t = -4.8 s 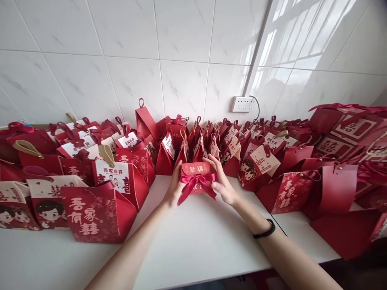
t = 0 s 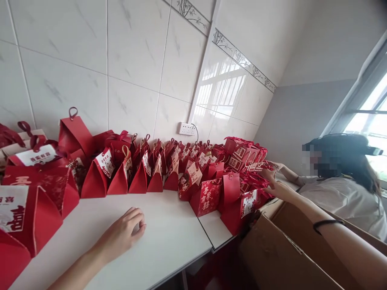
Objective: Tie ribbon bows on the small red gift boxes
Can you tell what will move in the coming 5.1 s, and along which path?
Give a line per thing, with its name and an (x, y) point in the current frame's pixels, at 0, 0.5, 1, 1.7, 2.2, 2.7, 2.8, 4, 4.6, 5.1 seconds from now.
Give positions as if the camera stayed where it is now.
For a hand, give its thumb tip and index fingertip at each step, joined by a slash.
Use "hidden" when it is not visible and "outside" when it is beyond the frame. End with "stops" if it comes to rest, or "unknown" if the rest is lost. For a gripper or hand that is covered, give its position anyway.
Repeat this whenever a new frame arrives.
small red gift box with plain flap and ribbon bow: hidden hidden (217, 145) (129, 200) (133, 198) (131, 199) (131, 199) (134, 200) stops
left hand: (144, 224)/(140, 231) (142, 223)/(141, 230) (141, 213)/(143, 209) (119, 194)/(119, 187) (130, 205)/(117, 178) (130, 211)/(115, 178) (130, 211)/(116, 178) (120, 199)/(118, 206) (117, 199)/(115, 211) (118, 198)/(115, 207)

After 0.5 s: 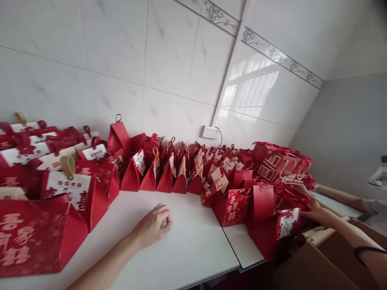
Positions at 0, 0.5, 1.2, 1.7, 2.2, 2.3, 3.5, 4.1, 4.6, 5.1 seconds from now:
small red gift box with plain flap and ribbon bow: hidden (248, 151) (157, 197) (160, 195) (159, 196) (159, 196) (162, 197) stops
left hand: (167, 221)/(166, 227) (167, 211)/(168, 207) (150, 190)/(149, 184) (158, 202)/(148, 175) (158, 207)/(147, 175) (158, 207)/(147, 175) (150, 195)/(148, 201) (148, 195)/(146, 205) (149, 193)/(146, 202) (148, 192)/(145, 201)

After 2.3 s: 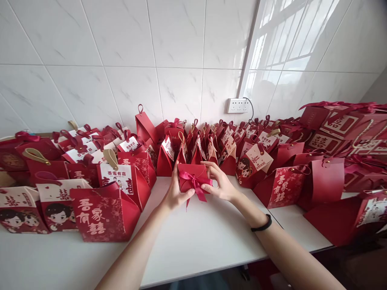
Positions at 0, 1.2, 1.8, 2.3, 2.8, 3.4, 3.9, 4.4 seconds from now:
small red gift box with plain flap and ribbon bow: (193, 178) (197, 179) (196, 179) (198, 178) (197, 177) (195, 177) (198, 173) (199, 172)
left hand: (195, 189)/(178, 159) (185, 178)/(184, 184) (183, 178)/(182, 187) (183, 176)/(182, 184) (182, 175)/(181, 183) (180, 174)/(180, 181) (198, 189)/(197, 191) (196, 188)/(195, 192)
right hand: (201, 186)/(207, 182) (208, 169)/(212, 176) (208, 169)/(214, 176) (210, 167)/(207, 166) (208, 166)/(206, 169) (197, 194)/(204, 156) (196, 190)/(213, 155) (197, 189)/(213, 154)

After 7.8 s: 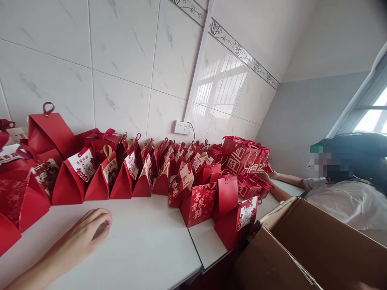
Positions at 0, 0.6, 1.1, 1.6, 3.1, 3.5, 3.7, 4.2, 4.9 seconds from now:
small red gift box with ribbon bow and gold cord: (253, 160) (244, 156) (247, 157) (168, 156) (96, 217) (92, 215) (95, 218) (87, 218) (88, 218)
left hand: (108, 226)/(108, 228) (101, 221)/(102, 226) (100, 220)/(102, 225) (96, 214)/(101, 211) (79, 215)/(70, 228) (78, 217)/(70, 232) (79, 224)/(75, 234) (80, 213)/(75, 227) (78, 209)/(69, 222)

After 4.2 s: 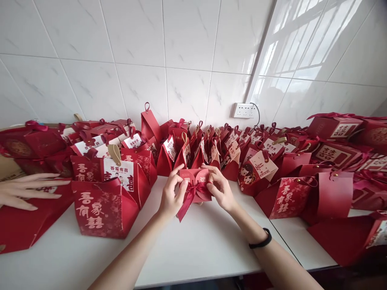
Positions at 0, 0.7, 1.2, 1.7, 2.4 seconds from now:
right hand: (206, 182)/(213, 188) (207, 185)/(215, 190) (206, 185)/(211, 194) (211, 191)/(206, 169) (195, 199)/(206, 164)

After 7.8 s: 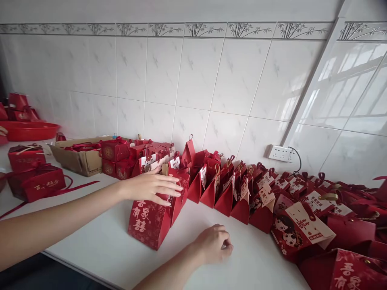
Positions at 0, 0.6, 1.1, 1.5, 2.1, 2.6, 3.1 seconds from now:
small red gift box with cream label and ribbon bow: hidden (214, 216) (221, 217) (224, 215) (223, 212) (223, 215) (222, 215)

